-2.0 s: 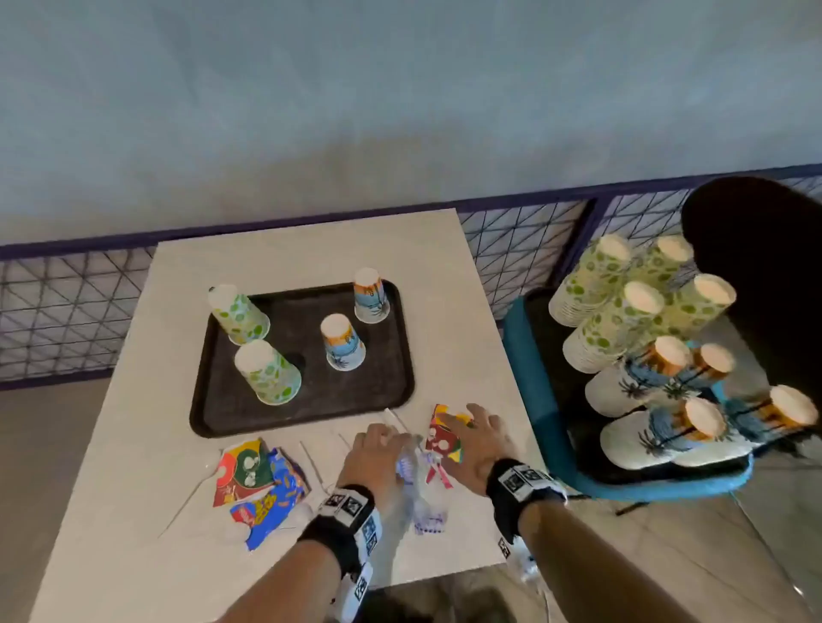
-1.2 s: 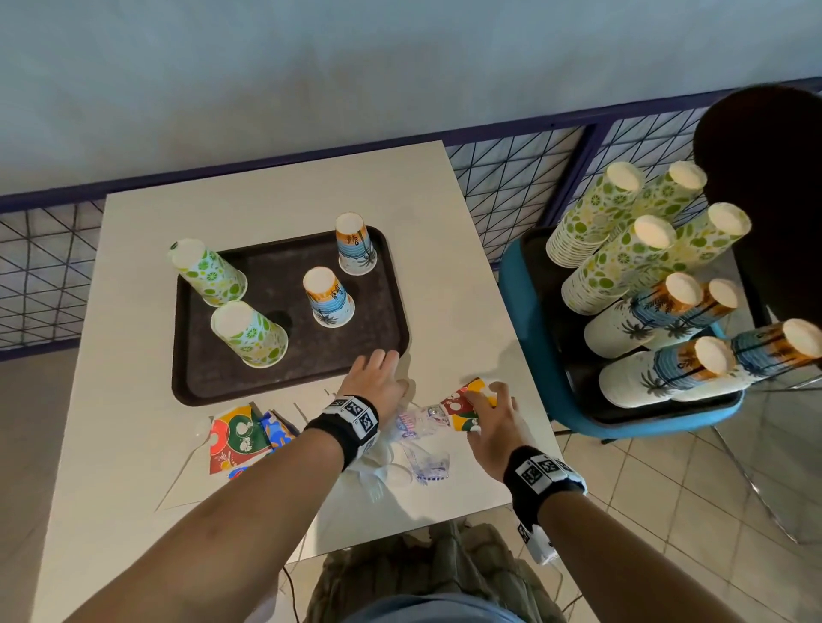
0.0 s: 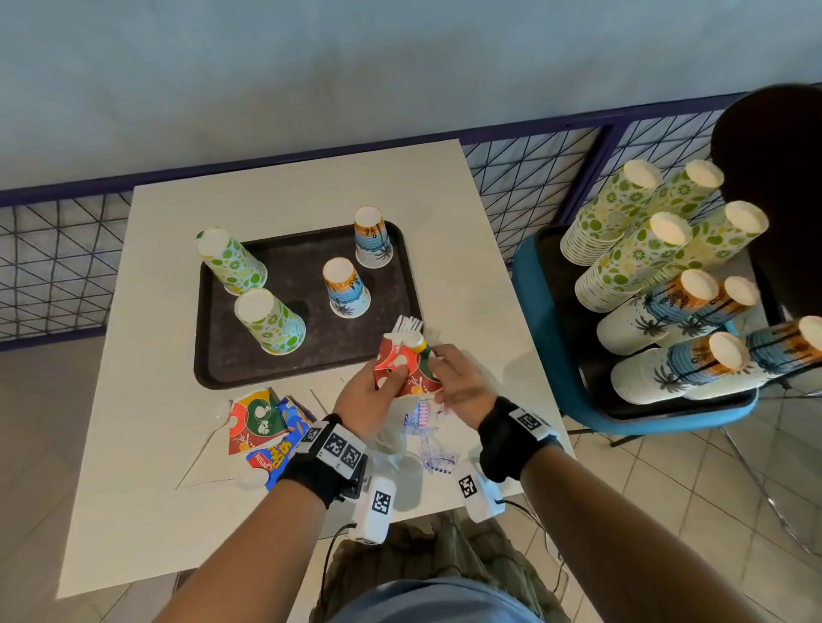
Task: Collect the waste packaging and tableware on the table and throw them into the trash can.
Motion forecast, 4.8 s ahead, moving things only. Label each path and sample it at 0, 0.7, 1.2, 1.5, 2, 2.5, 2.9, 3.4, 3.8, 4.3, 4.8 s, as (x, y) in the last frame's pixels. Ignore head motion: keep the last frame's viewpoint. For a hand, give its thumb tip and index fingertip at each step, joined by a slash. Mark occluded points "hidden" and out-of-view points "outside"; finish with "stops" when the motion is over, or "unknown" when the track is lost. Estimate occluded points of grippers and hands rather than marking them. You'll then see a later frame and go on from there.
red and yellow snack wrapper: (408, 366) (355, 389) (369, 401) (375, 406) (402, 397) (400, 387) (377, 409) (374, 464) (310, 466) (262, 483) (254, 467)
white plastic forks: (407, 329) (350, 354) (365, 363) (378, 369) (403, 356) (404, 346) (363, 357) (352, 391) (310, 390) (272, 407) (265, 402)
clear wrapper with blue stripes: (428, 437) (428, 437) (433, 427) (443, 373) (409, 403) (403, 408) (379, 422) (376, 464) (326, 466) (283, 483) (277, 478)
left hand: (401, 363)/(405, 364) (350, 389)/(353, 392) (364, 396)/(367, 400) (368, 402)/(371, 409) (405, 394)/(412, 405) (410, 371)/(419, 404) (375, 389)/(385, 406) (374, 425)/(384, 446) (325, 429)/(331, 438) (276, 450)/(278, 436) (271, 442)/(279, 431)
right hand: (430, 359)/(424, 359) (440, 412)/(440, 387) (444, 406)/(441, 404) (468, 373)/(464, 382) (426, 393)/(425, 395) (422, 381)/(415, 382) (412, 407)/(395, 394) (384, 425)/(380, 422) (346, 427)/(330, 430) (388, 483)/(390, 445) (386, 457)/(396, 420)

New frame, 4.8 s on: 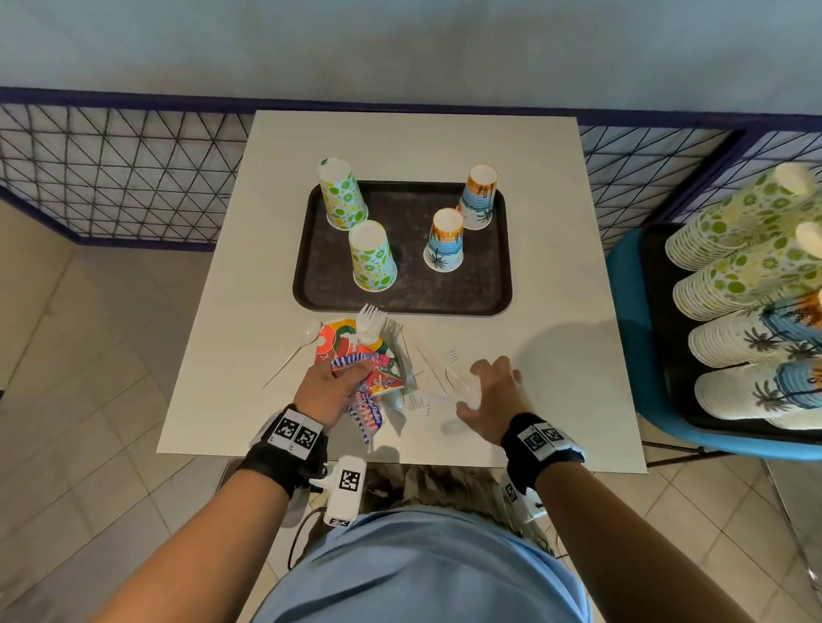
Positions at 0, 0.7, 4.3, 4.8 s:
right hand: (459, 404)/(472, 374) (460, 385)/(467, 373) unknown

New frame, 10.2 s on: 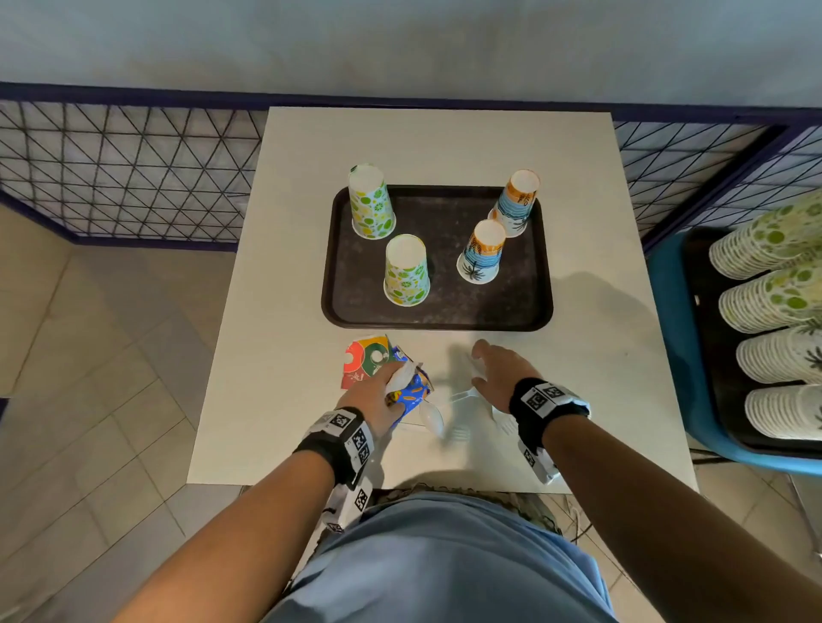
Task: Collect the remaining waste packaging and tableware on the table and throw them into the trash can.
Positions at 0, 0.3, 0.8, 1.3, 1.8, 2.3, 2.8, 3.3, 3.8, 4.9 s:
blue snack wrapper: (410, 387) (410, 387) (410, 387) (410, 387) (410, 387) (410, 387) (410, 387) (410, 387) (410, 387) (390, 380)
white plastic spoons: (399, 378) (395, 365) (441, 353) (411, 350) (358, 325) (395, 367) (428, 419) (417, 381) (371, 329) (315, 353)
white plastic fork: hidden (484, 366) (471, 322) (491, 322) (422, 368) hidden hidden hidden hidden hidden
white plastic spoon: (433, 416) (433, 416) (433, 416) (433, 416) (440, 403) (446, 390) (452, 378) (502, 354) (436, 343) hidden
left hand: (402, 403)/(399, 359) (400, 387)/(395, 354) (468, 387)/(447, 371) (419, 361)/(412, 391) (398, 337)/(395, 358) (412, 399)/(404, 374) (415, 428)/(419, 409) (421, 406)/(416, 399) (397, 338)/(378, 369) (341, 363)/(318, 390)
right hand: (474, 378)/(478, 359) (489, 376)/(478, 352) (482, 340)/(476, 313) (482, 321)/(484, 320) (399, 384)/(413, 372) (417, 396)/(426, 373) (469, 389)/(477, 380) (516, 356)/(504, 350) (443, 337)/(444, 350) (394, 375)/(415, 336)

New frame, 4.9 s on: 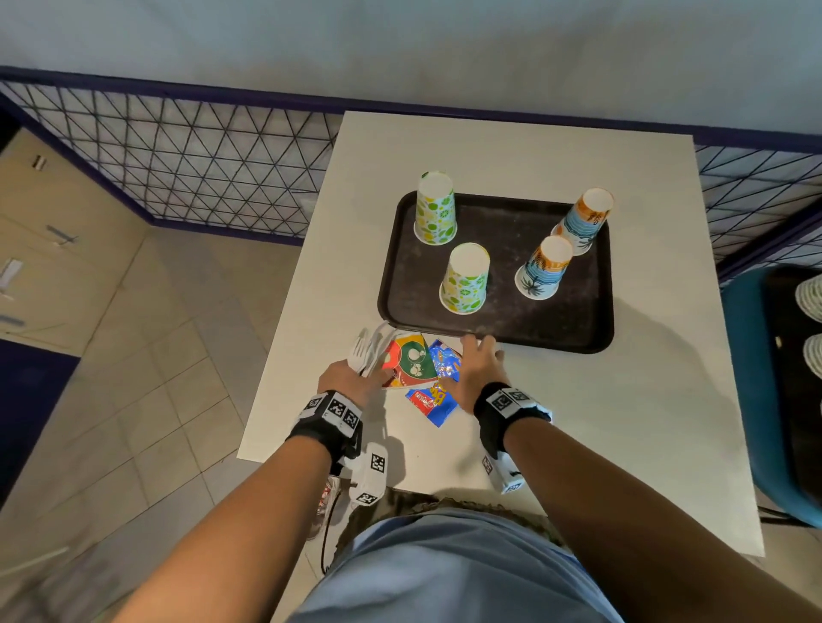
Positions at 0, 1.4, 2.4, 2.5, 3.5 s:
red and green snack wrapper: (410, 360) (439, 301) (399, 281) (398, 283) hidden
blue snack wrapper: (437, 385) (456, 326) (393, 311) (392, 314) hidden
white plastic spoons: (370, 349) (391, 318) (384, 384) (384, 385) hidden
left hand: (393, 363)/(369, 386) (421, 348)/(402, 373) (406, 308)/(410, 315) (408, 312)/(406, 322) unknown
right hand: (442, 381)/(466, 345) (454, 339)/(478, 326) (411, 322)/(408, 302) (408, 319)/(401, 300) unknown

